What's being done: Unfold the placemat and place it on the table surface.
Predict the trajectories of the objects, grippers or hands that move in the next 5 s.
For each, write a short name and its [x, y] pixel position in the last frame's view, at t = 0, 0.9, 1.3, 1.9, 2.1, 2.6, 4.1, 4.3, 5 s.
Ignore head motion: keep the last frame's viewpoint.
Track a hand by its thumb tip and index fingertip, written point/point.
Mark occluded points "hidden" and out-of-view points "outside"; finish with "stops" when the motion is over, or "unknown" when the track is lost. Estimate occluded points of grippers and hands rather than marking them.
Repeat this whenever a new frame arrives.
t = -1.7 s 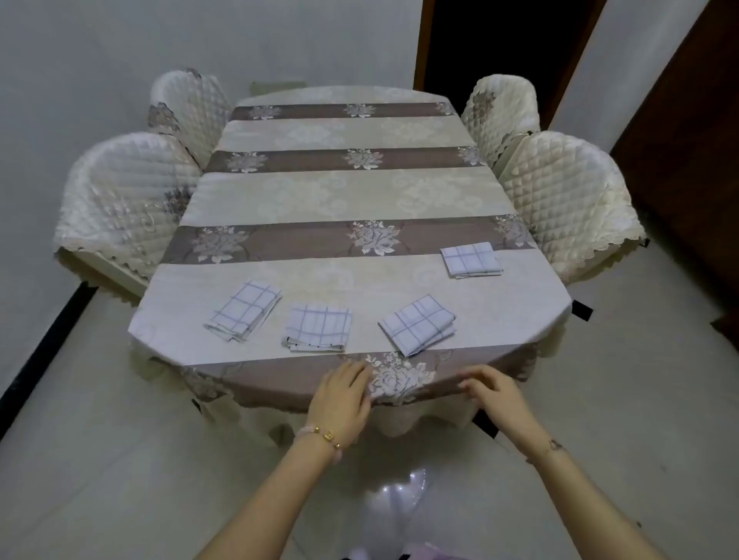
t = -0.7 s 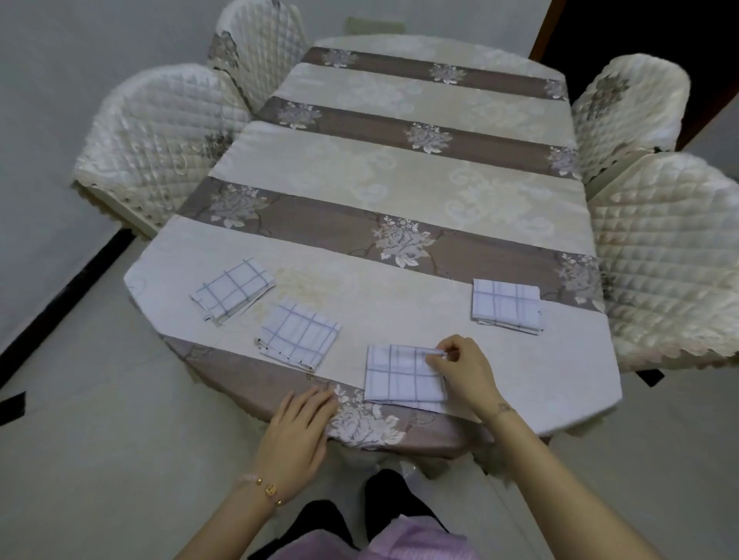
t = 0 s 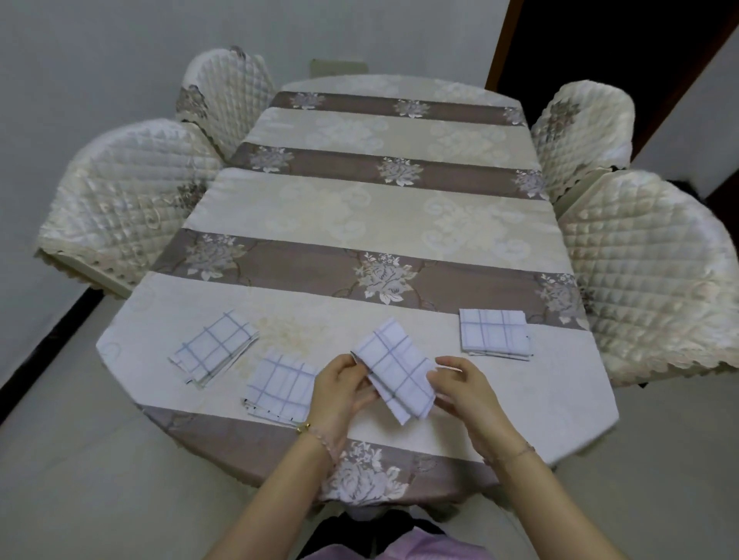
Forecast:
white checked placemat: [395, 369] [406, 372] [411, 397] [423, 397] [407, 376] [408, 357] [395, 369] [388, 365] [420, 373]
left hand: [368, 362]/[375, 362] [373, 346]/[367, 348] [350, 329]/[330, 346] [357, 389]/[362, 383] [366, 348]/[372, 348] [410, 320]/[415, 302] [350, 320]/[348, 301] [432, 411]/[434, 385] [378, 332]/[378, 342]
right hand: [430, 372]/[431, 359] [434, 336]/[429, 336] [461, 338]/[458, 340] [476, 364]/[478, 350] [459, 337]/[463, 317] [415, 322]/[410, 309] [475, 387]/[468, 393] [485, 416]/[501, 428] [488, 381]/[506, 399]

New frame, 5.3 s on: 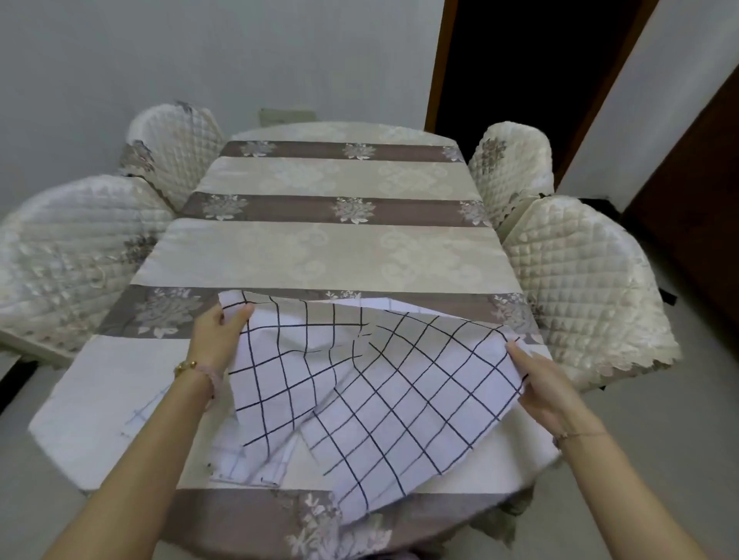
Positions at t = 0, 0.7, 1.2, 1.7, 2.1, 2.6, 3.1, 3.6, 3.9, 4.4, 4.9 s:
white checked placemat: [369, 387] [352, 370] [357, 379] [452, 405] outside outside outside outside [680, 191] [581, 101] [480, 116]
left hand: [253, 301]/[252, 312] [241, 304]/[241, 317] [241, 340]/[241, 351] [334, 312]/[339, 319] [544, 436]/[539, 447] outside outside [677, 221]/[676, 227] [628, 167]/[630, 172] [535, 76]/[544, 74] [463, 110]/[470, 106]
right hand: [499, 339]/[488, 342] [468, 321]/[463, 334] [469, 372]/[467, 368] [631, 436]/[632, 425] outside outside outside outside [711, 171]/[707, 171] [576, 63]/[565, 68] [455, 71]/[453, 70]

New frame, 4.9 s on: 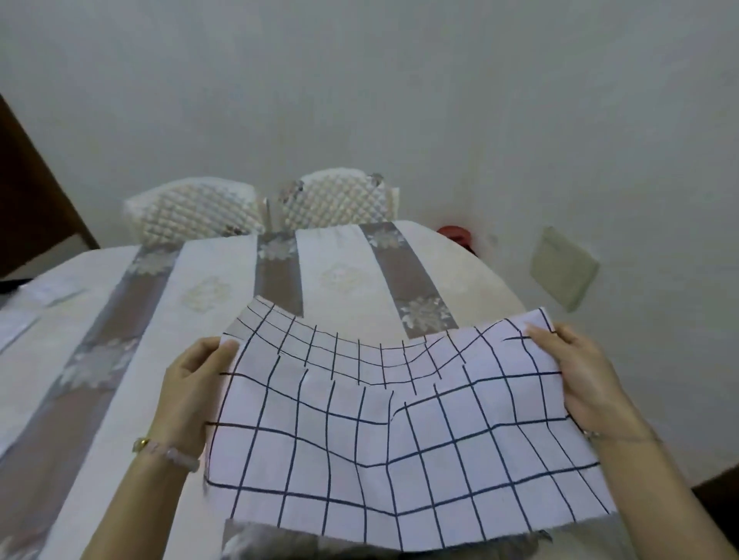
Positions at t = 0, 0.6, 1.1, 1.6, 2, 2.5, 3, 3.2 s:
white checked placemat: [393, 421] [369, 372] [368, 395] [365, 401] stops
left hand: [238, 341]/[240, 348] [254, 385]/[256, 392] [254, 437]/[246, 425] [354, 446]/[355, 418] [369, 439]/[363, 430] [369, 444]/[367, 422] [313, 416]/[306, 390] [310, 418]/[307, 391]
right hand: [526, 330]/[520, 325] [460, 340]/[461, 343] [477, 388]/[480, 371] [450, 387]/[440, 376] [426, 353]/[419, 337] [440, 415]/[435, 422] [449, 429]/[436, 406] [457, 427]/[445, 411]

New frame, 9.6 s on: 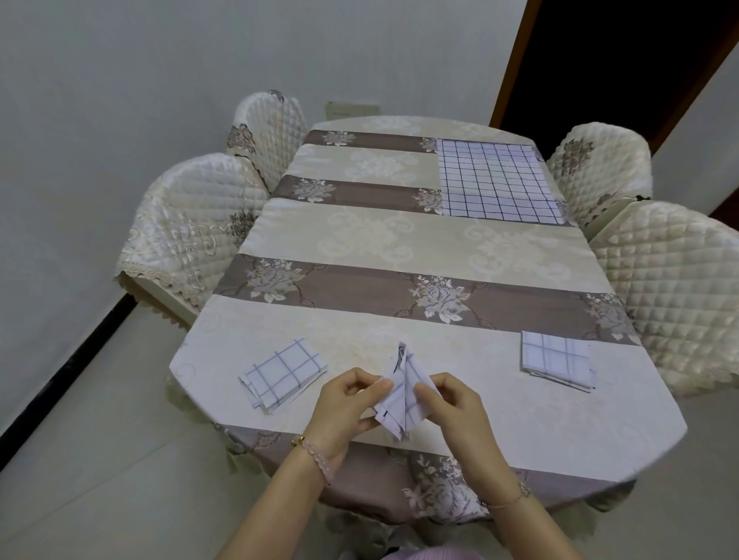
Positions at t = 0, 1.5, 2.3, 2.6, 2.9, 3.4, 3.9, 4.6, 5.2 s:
white checked placemat: [403, 395] [398, 395] [408, 384] [413, 397] [429, 417] [450, 420] [405, 373] [409, 375] [403, 385]
left hand: [391, 381]/[383, 392] [365, 361]/[368, 364] [342, 406]/[340, 402] [345, 396]/[352, 399] [363, 382]/[365, 382] [420, 397]/[415, 399] [345, 338]/[349, 340] [381, 412]/[370, 405] [353, 379]/[344, 361]
right hand: [416, 383]/[411, 395] [448, 363]/[446, 359] [465, 421]/[473, 435] [472, 436]/[499, 448] [500, 428]/[511, 435] [414, 382]/[415, 384] [479, 365]/[471, 363] [456, 467]/[475, 476] [494, 414]/[487, 410]

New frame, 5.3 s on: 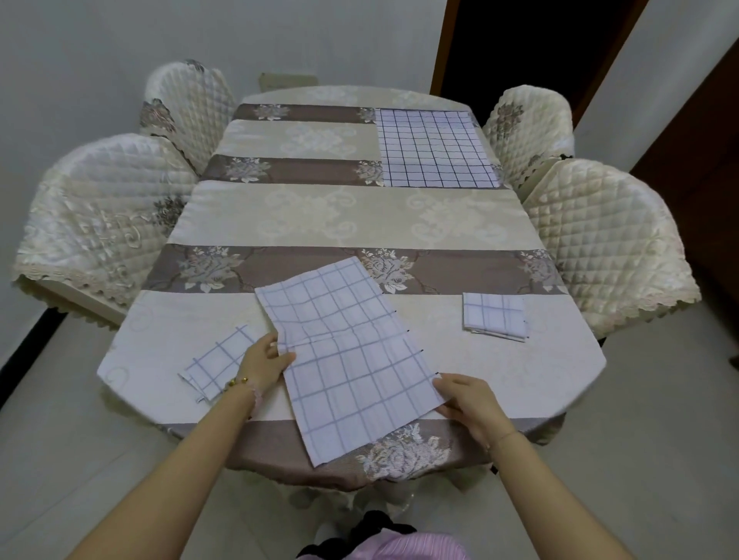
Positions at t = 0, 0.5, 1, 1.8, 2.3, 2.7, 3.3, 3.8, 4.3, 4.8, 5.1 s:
white checked placemat: [350, 358] [337, 369] [341, 374] [279, 375] [284, 377] [120, 470] outside outside outside outside [41, 134]
left hand: [294, 353]/[278, 337] [418, 435]/[400, 388] [281, 380]/[279, 379] [145, 422]/[148, 416] [121, 377]/[131, 385] outside outside outside outside outside [2, 111]/[10, 116]
right hand: [433, 381]/[429, 380] [396, 412]/[405, 422] [415, 406]/[438, 418] [394, 343]/[406, 338] [411, 310]/[415, 324] [261, 321]/[254, 328] [15, 536]/[11, 552] outside outside [60, 139]/[57, 140] [109, 122]/[104, 123]

